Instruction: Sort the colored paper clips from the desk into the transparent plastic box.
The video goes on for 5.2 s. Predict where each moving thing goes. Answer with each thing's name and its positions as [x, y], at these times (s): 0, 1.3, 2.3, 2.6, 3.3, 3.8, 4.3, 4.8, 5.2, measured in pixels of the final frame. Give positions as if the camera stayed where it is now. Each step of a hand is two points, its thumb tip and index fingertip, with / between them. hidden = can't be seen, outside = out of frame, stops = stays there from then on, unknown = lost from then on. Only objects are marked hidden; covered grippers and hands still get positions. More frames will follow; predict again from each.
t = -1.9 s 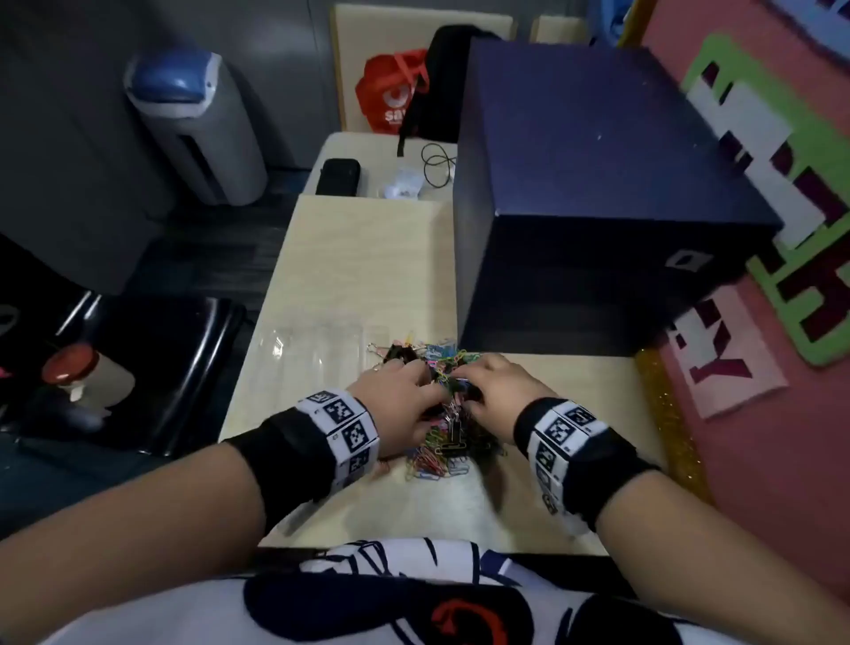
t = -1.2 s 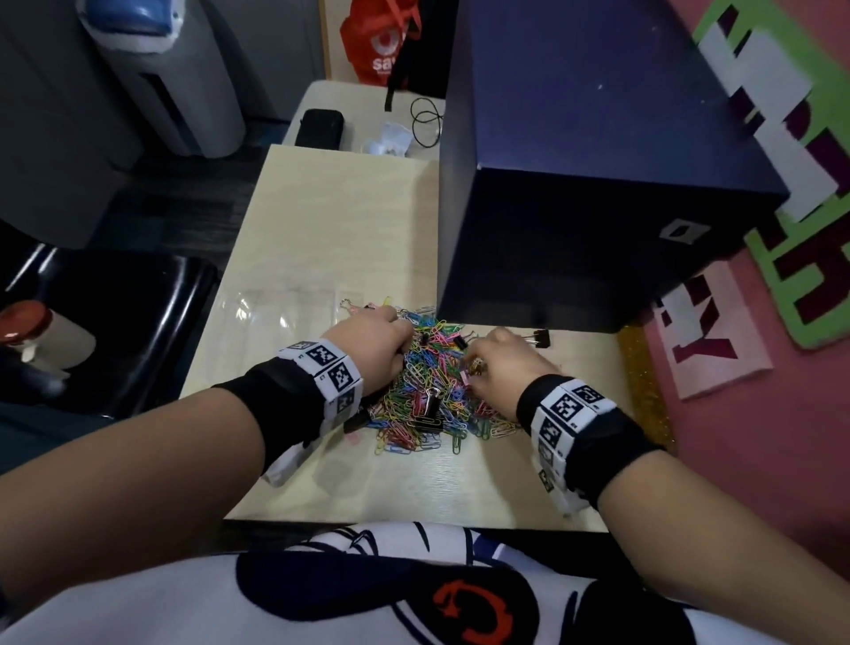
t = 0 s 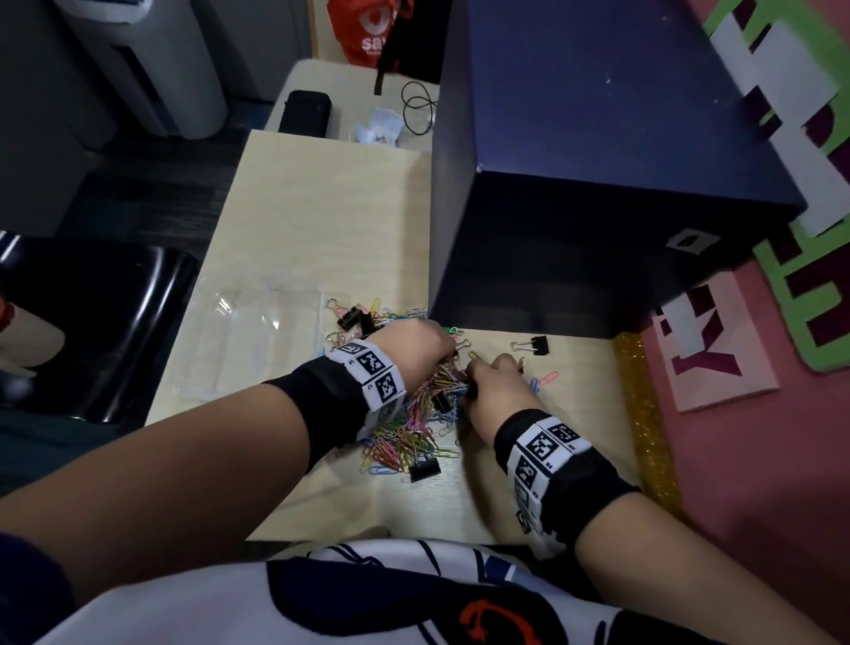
transparent plastic box: [255, 335] [241, 348] [254, 368] [259, 369] [243, 356] stops
bunch of colored paper clips: [454, 379] [369, 350] [286, 370] [286, 370] [286, 370] [286, 370] [286, 370] hidden hidden
bunch of colored paper clips: hidden hidden hidden hidden hidden hidden [441, 379] [428, 344] [315, 348]
left hand: [438, 354]/[445, 351] [245, 317]/[263, 313] [260, 335]/[256, 337] [281, 333]/[274, 323] [398, 408]/[416, 374] [429, 426]/[430, 374] [407, 378]/[419, 374] [392, 339]/[396, 331] [267, 343]/[270, 337]
right hand: [472, 395]/[469, 378] [353, 351]/[362, 340] [304, 327]/[316, 314] [405, 341]/[409, 347] [454, 399]/[450, 380] [510, 372]/[511, 348] [462, 405]/[448, 384] [444, 362]/[452, 343] [303, 355]/[318, 337]

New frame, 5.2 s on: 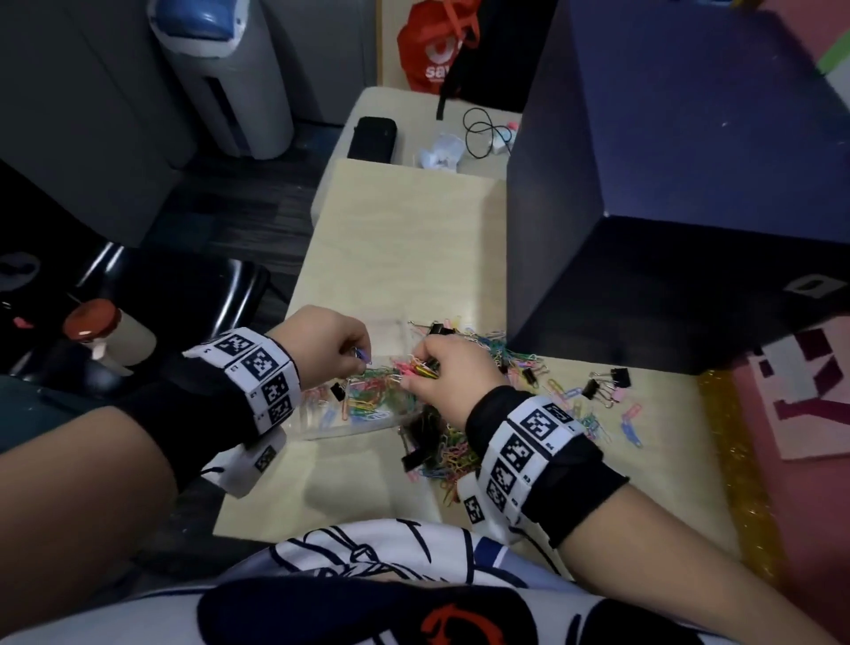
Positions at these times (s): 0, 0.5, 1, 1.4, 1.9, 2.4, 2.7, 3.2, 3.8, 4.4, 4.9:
bunch of colored paper clips: [409, 370] [362, 361] [335, 388] hidden hidden hidden hidden hidden hidden hidden hidden
bunch of colored paper clips: hidden hidden hidden hidden hidden hidden hidden [524, 400] [448, 373] hidden hidden
left hand: [366, 363]/[368, 357] [364, 346]/[365, 342] [343, 352]/[347, 348] [320, 375]/[330, 370] [388, 369]/[393, 366] [487, 409]/[510, 388] [496, 402]/[505, 392] [516, 399]/[511, 389] [383, 373]/[373, 357] [413, 383]/[419, 376] [461, 394]/[475, 382]
right hand: [401, 376]/[412, 359] [352, 382]/[374, 388] [369, 385]/[362, 387] [356, 398]/[347, 385] [489, 381]/[487, 386] [571, 425]/[570, 392] [522, 440]/[530, 401] [557, 428]/[532, 404] [443, 380]/[444, 366] [512, 383]/[497, 366] [546, 403]/[550, 382]

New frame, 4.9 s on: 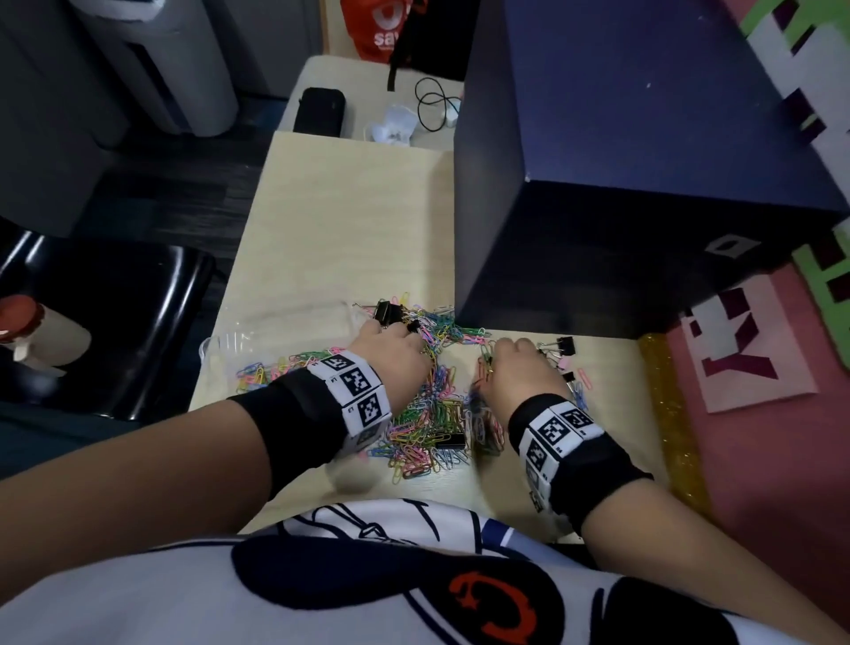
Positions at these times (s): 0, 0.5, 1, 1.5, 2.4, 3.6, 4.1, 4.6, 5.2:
bunch of colored paper clips: hidden hidden hidden [462, 390] [402, 354] hidden hidden hidden hidden
large black binder clip: [450, 442] [450, 442] [450, 442] [450, 442] hidden [459, 439] [540, 368] [573, 377] [614, 388]
left hand: [407, 373]/[423, 359] [414, 367]/[428, 335] [429, 335]/[438, 313] [422, 407]/[440, 390] [385, 360]/[387, 348] [421, 479]/[431, 447] [426, 437]/[428, 432] [475, 433]/[491, 404] [487, 437]/[495, 407]
right hand: [493, 375]/[498, 354] [424, 397]/[429, 318] [471, 391]/[457, 372] [480, 417]/[469, 380] [423, 352]/[417, 347] [463, 452]/[457, 423] [553, 363]/[556, 365] [576, 383]/[584, 367] [531, 372]/[534, 365]

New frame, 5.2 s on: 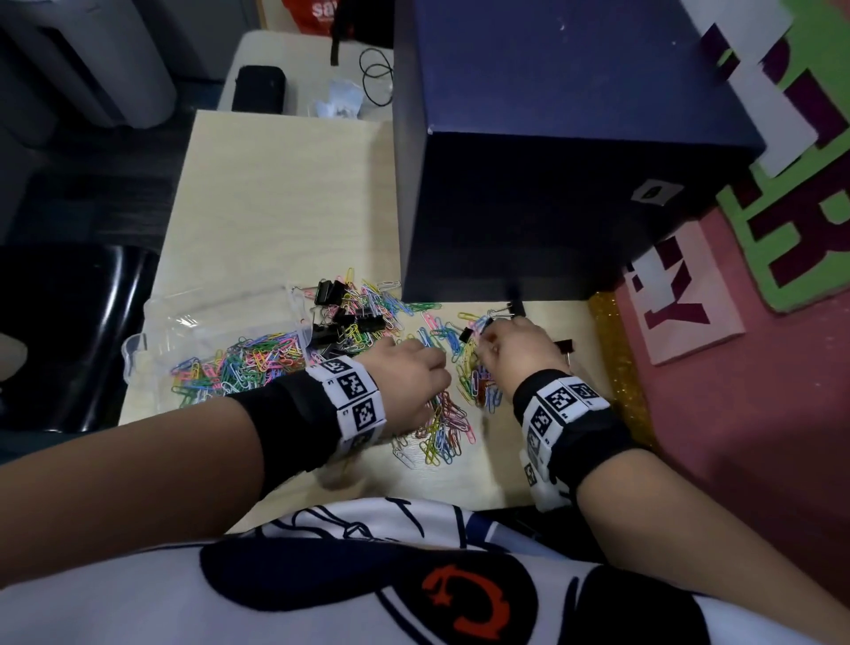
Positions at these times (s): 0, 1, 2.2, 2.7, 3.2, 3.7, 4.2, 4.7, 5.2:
small black binder clip: [487, 326] [487, 326] [498, 334] [540, 326] stops
left hand: [436, 410]/[445, 380] [444, 391]/[463, 351] [436, 379]/[449, 351] [424, 392]/[453, 358] [421, 392]/[453, 358] [410, 380]/[419, 343] [366, 372]/[377, 348] [369, 440]/[395, 372] [380, 377]/[402, 359]
right hand: [480, 342]/[485, 334] [545, 341]/[530, 325] [489, 336]/[498, 324] [449, 344]/[441, 328] [509, 305]/[519, 293] [478, 363]/[447, 331] [484, 397]/[463, 360] [420, 439]/[435, 348] [449, 387]/[428, 364]

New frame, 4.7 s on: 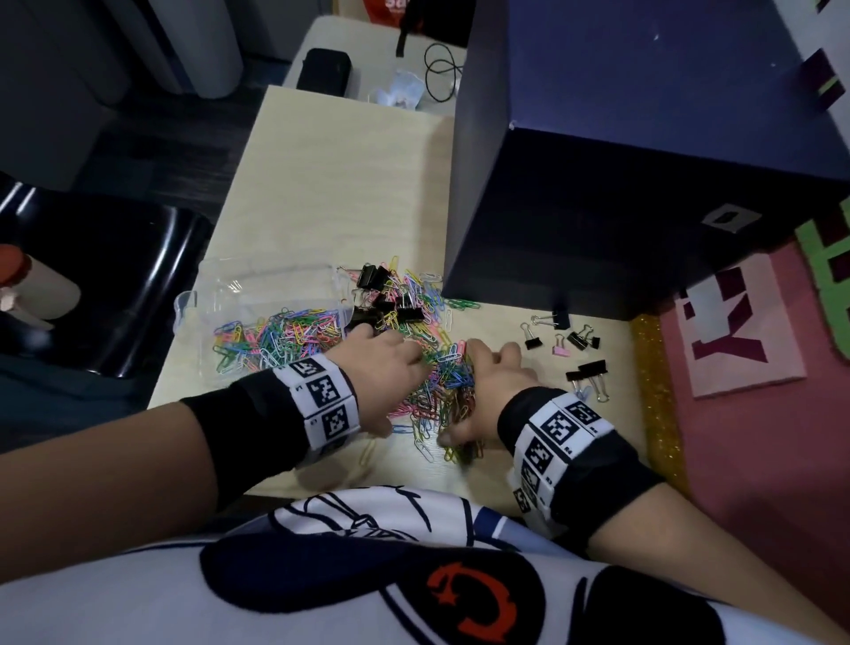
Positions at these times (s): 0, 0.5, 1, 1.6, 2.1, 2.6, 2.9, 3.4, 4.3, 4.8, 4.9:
bunch of colored paper clips: [445, 379] [456, 367] [462, 346] [325, 305] [294, 327] hidden hidden hidden hidden hidden hidden
left hand: [393, 427]/[427, 364] [412, 366]/[435, 352] [443, 350]/[448, 334] [298, 307]/[308, 291] [264, 319]/[284, 310] [258, 341]/[271, 346] [297, 344]/[288, 338] [319, 344]/[326, 348] [409, 407]/[425, 353] [399, 373]/[418, 359] [405, 367]/[415, 362]
right hand: [443, 434]/[468, 347] [479, 387]/[459, 362] [476, 345]/[480, 330] [325, 314]/[333, 300] [333, 303]/[322, 301] [337, 324]/[319, 323] [382, 309]/[365, 310] [448, 364]/[425, 331] [464, 404]/[503, 353] [446, 390]/[449, 362] [464, 385]/[456, 364]

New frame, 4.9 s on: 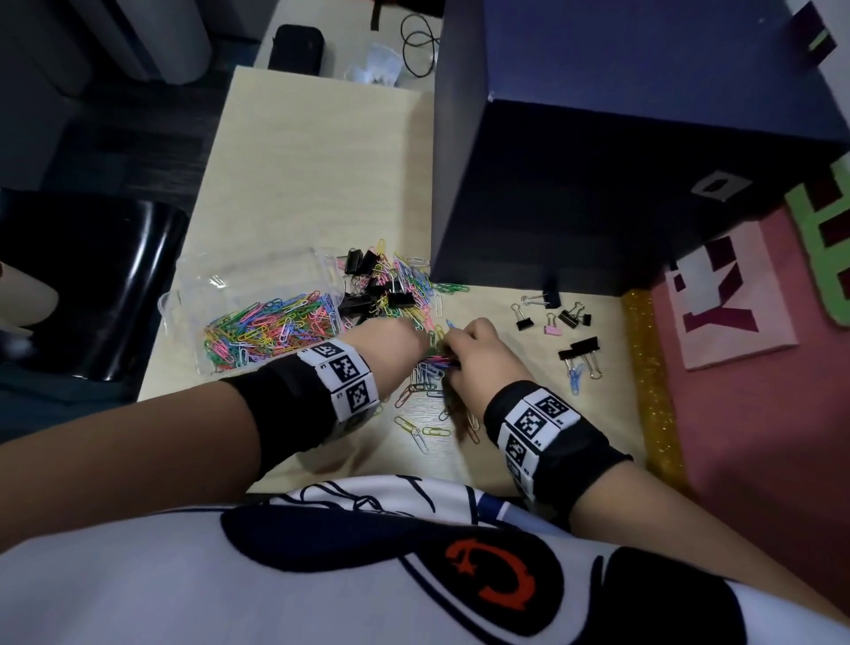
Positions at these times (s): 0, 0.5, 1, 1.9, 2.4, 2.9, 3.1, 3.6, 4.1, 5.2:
bunch of colored paper clips: [437, 354] [437, 328] [300, 301] hidden hidden hidden hidden hidden hidden hidden
bunch of colored paper clips: hidden hidden hidden [432, 373] [437, 367] [424, 355] [431, 353] [370, 307] [279, 320] hidden
left hand: [396, 356]/[405, 350] [408, 331]/[409, 310] [275, 307]/[271, 292] [368, 408]/[394, 387] [372, 370]/[399, 349] [391, 358]/[404, 341] [406, 353]/[406, 338] [336, 322]/[334, 301] [255, 329]/[257, 307] [353, 387]/[364, 358]
right hand: [457, 371]/[447, 350] [460, 331]/[448, 320] [301, 308]/[297, 288] [472, 379]/[465, 346] [460, 393]/[465, 355] [433, 370]/[433, 345] [457, 356]/[441, 340] [395, 309]/[393, 297] [299, 298]/[292, 277] [428, 379]/[431, 346]

